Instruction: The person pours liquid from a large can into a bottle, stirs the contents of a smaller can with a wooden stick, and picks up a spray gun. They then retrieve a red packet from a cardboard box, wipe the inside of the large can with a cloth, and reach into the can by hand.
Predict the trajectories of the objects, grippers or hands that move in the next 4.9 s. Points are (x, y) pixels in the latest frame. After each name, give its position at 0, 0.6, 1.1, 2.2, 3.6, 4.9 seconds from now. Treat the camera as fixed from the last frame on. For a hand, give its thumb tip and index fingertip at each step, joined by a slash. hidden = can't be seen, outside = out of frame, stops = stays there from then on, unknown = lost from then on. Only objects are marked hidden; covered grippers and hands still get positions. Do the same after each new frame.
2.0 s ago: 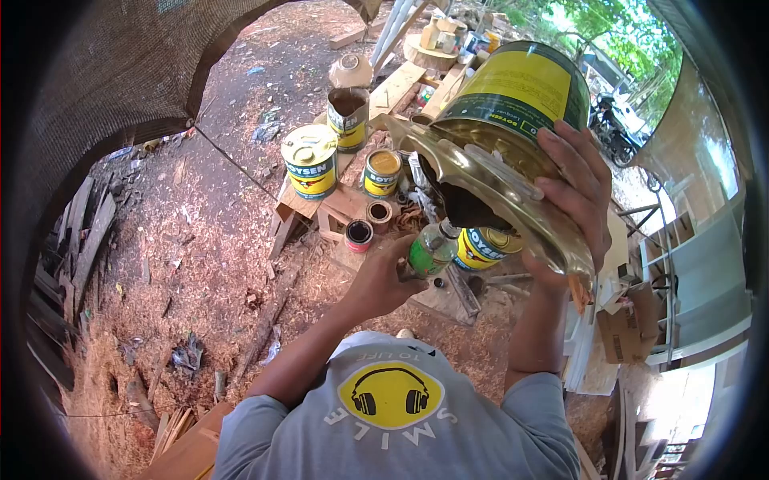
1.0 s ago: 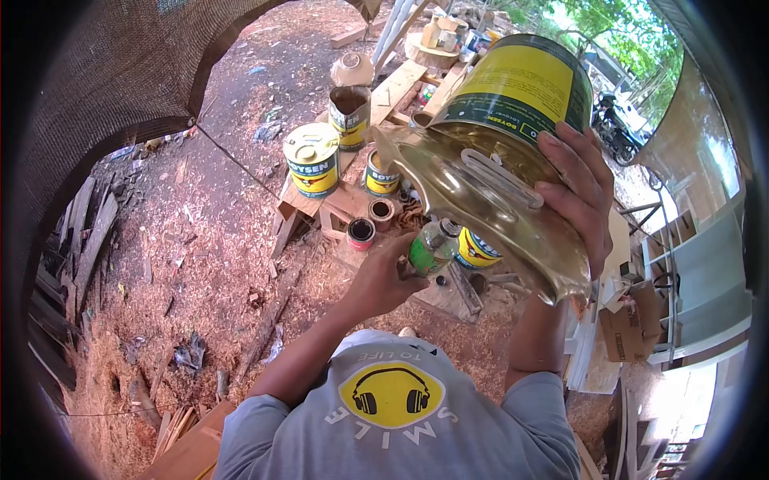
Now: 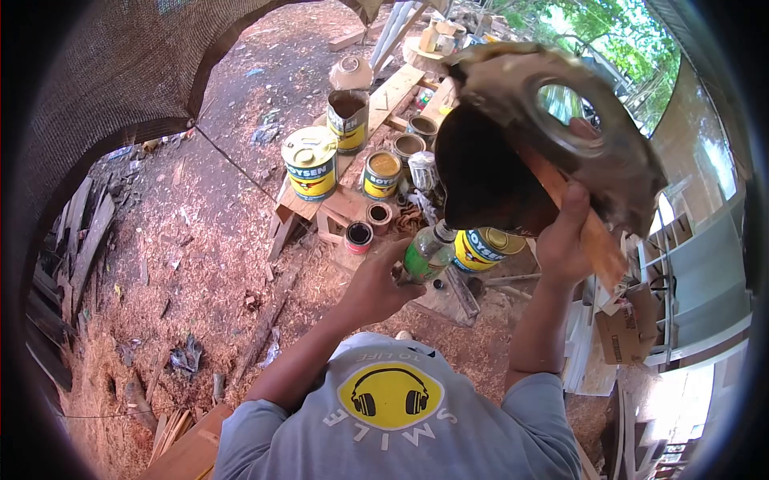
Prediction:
large green and yellow can with cut-open lid: (523, 150) (534, 145) (519, 147) (419, 236) stops
clear bottle with green label: (428, 254) (424, 255) (416, 256) (341, 278) (407, 293) (393, 303)
wooden stirring stick: (571, 210) (565, 190) (550, 193) (440, 238) stops
small black bottle cap: (437, 284) (437, 284) (437, 284) (437, 284) (424, 283) (417, 299)
left hand: (422, 290)/(416, 238) (418, 291)/(410, 242) (411, 290)/(403, 242) (354, 301)/(336, 267) (393, 314)/(394, 282) (373, 317)/(381, 286)
right hand: (572, 173)/(582, 155) (584, 169)/(598, 158) (567, 168)/(581, 161) (450, 232)/(455, 225) (431, 290)/(435, 278) (423, 304)/(425, 289)

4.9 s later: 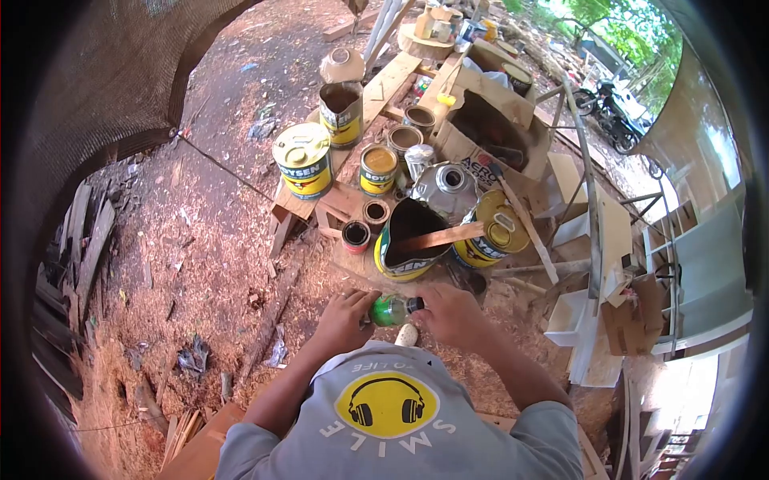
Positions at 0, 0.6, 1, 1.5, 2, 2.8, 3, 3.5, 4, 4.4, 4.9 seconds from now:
large green and yellow can with cut-open lid: (415, 234) (415, 234) (415, 234) (415, 234) (415, 234) (415, 234) (415, 234) (415, 234) (415, 234) (410, 238) (375, 251)
clear bottle with green label: (390, 311) (382, 302) (417, 294) (538, 141) (491, 153) hidden hidden hidden hidden hidden hidden
wooden stirring stick: (437, 238) (437, 238) (437, 238) (464, 233) (436, 235) (311, 276) (301, 275) (386, 230) (511, 166) (511, 177) (468, 155)
small black bottle cap: (416, 305) (412, 300) (451, 295) (509, 161) hidden hidden hidden hidden hidden hidden hidden
left hand: (371, 324)/(378, 293) (360, 313)/(368, 285) (387, 303)/(401, 271) (478, 238)/(472, 212) (456, 215)/(450, 215) (270, 278)/(269, 282) (251, 274)/(255, 278) (414, 256)/(409, 246) (446, 203)/(437, 179) (404, 210)/(395, 206) (340, 259)/(339, 260)
right hand: (421, 313)/(422, 297) (414, 289)/(421, 302) (449, 282)/(450, 300) (557, 117)/(564, 132) (488, 136)/(500, 144) (529, 157)/(538, 168) (528, 178)/(537, 187) (475, 237)/(468, 259) (528, 202)/(514, 209) (535, 217)/(523, 222) (501, 215)/(491, 223)

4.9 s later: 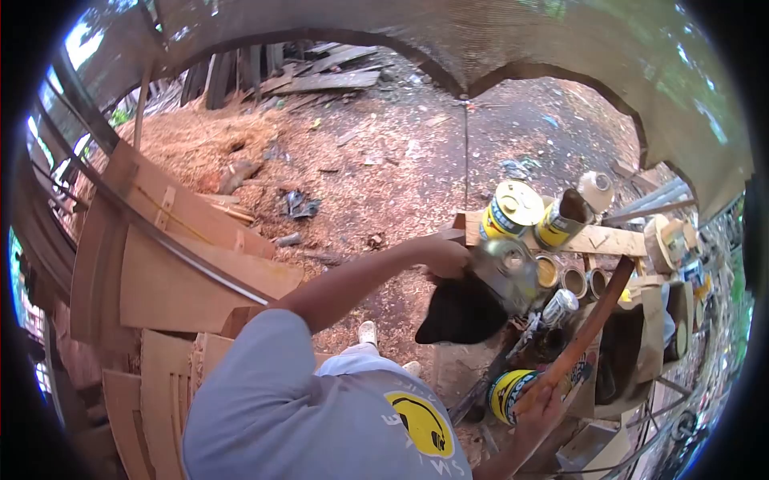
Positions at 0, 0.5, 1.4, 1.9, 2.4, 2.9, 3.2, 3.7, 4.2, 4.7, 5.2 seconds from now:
large green and yellow can with cut-open lid: (471, 302) (316, 205) (291, 145) (292, 133) (298, 83) (326, 36) (344, 11) outside outside outside outside
wooden stirring stick: (586, 332) (394, 223) (308, 156) (309, 116) (378, 73) (402, 66) (419, 76) (415, 86) (429, 68) (412, 70) (406, 66)
left hand: (452, 277)/(451, 277) (288, 210)/(290, 216) (284, 156)/(277, 151) (286, 140)/(286, 146) (296, 88)/(300, 91) (330, 41)/(322, 39) (344, 20)/(339, 12) (358, 2)/outside (363, 1)/outside (363, 4)/outside (358, 5)/(353, 0)
right hand: (549, 384)/(538, 381) (427, 272)/(427, 260) (311, 150)/(313, 149) (316, 106)/(313, 105) (373, 75)/(372, 80) (398, 65)/(396, 67) (414, 75)/(410, 76) (411, 85)/(409, 85) (425, 67)/(422, 67) (410, 68)/(406, 68) (404, 64)/(400, 65)

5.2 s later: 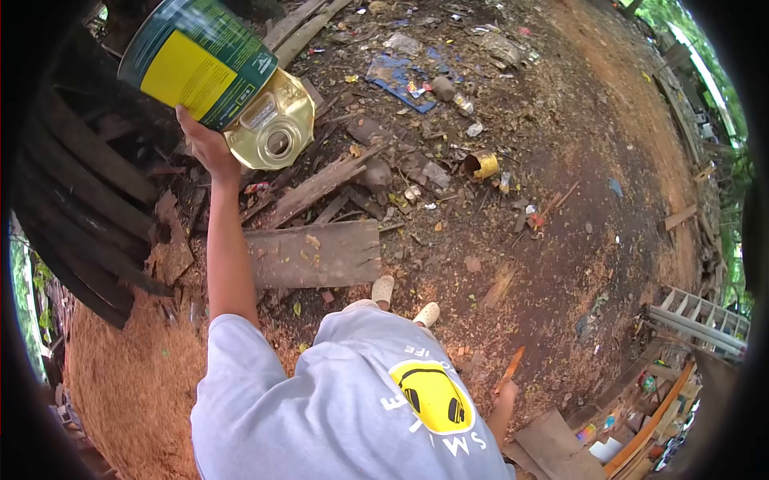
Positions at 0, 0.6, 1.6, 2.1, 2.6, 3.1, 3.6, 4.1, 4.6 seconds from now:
large green and yellow can with cut-open lid: (208, 72) (227, 112) (269, 107) (299, 110) (287, 101) (282, 98) (266, 100) (260, 101) (237, 121)
wooden stirring stick: (511, 368) (518, 358) (382, 181) (327, 136) (356, 148) (343, 148) (329, 147) (329, 154) (433, 198)
left hand: (226, 113)/(180, 108) (228, 141)/(219, 139) (256, 144)/(269, 156) (285, 152)/(262, 124) (279, 147)/(252, 113) (289, 139)/(246, 109) (274, 134)/(233, 116) (273, 136)/(231, 118) (232, 147)/(236, 141)
right hand: (509, 375)/(501, 378) (514, 367)/(506, 371) (442, 250)/(440, 228) (346, 157)/(348, 156) (394, 154)/(392, 154) (373, 161)/(375, 165) (357, 163)/(359, 166) (366, 176)/(367, 175) (466, 226)/(466, 221)

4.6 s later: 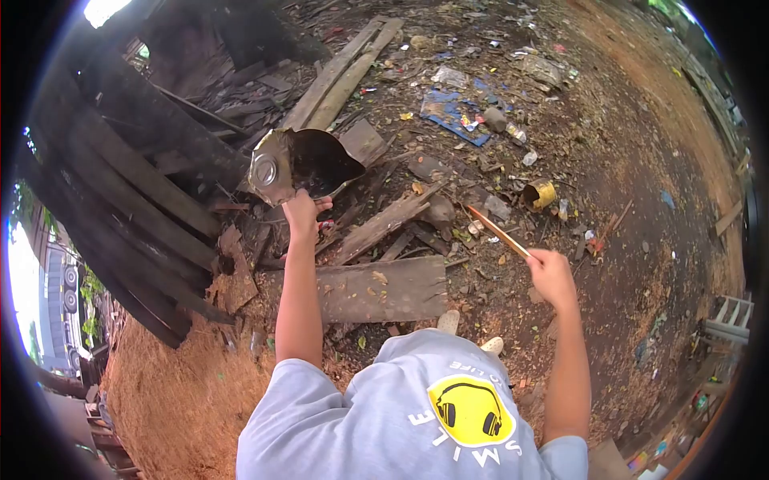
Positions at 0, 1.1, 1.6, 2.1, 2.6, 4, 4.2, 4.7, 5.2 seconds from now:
large green and yellow can with cut-open lid: (308, 164) (276, 131) (240, 112) hidden hidden outside outside hidden hidden
wooden stirring stick: (500, 234) (585, 358) (539, 414) (547, 433) outside outside outside hidden hidden
left hand: (305, 189)/(307, 183) (299, 167)/(242, 165) (249, 154)/(227, 147) (533, 304)/(536, 280) (586, 384)/(587, 372) outside outside unknown
right hand: (531, 259)/(531, 253) (577, 373)/(572, 377) (531, 426)/(529, 426) (534, 445)/(530, 442) outside outside outside unknown

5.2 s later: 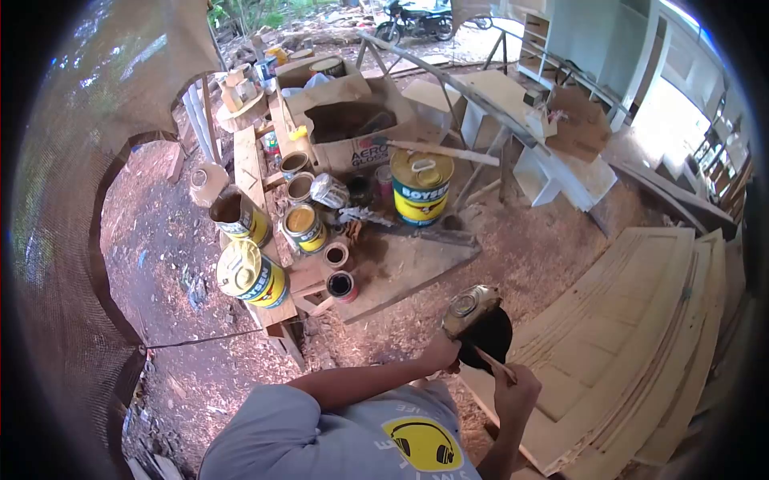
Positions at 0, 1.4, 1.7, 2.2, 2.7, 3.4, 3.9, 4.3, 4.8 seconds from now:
large green and yellow can with cut-open lid: (481, 329) (552, 204) (554, 200) (537, 199) (407, 307) (340, 382) (358, 351) (394, 372) (393, 285)
wooden stirring stick: (493, 364) (573, 187) (565, 188) (553, 187) (403, 269) (333, 348) (359, 322) (383, 344) (397, 249)
metal spray gun with cup: (340, 199) (340, 199) (340, 199) (340, 199) (340, 199) (338, 180) (341, 91) (344, 142) (349, 126)
left hand: (462, 342)/(459, 355) (531, 203)/(529, 209) (540, 203)/(540, 207) (526, 215)/(522, 217) (424, 331)/(421, 330) (350, 409)/(346, 410) (366, 378)/(357, 381) (418, 391)/(407, 396) (401, 305)/(402, 305)
right hand: (504, 368)/(510, 369) (564, 185)/(560, 183) (563, 182)/(559, 177) (557, 165)/(550, 165) (433, 214)/(424, 207) (355, 198)/(363, 193) (361, 99)/(360, 92) (367, 136)/(362, 134) (370, 125)/(366, 121)

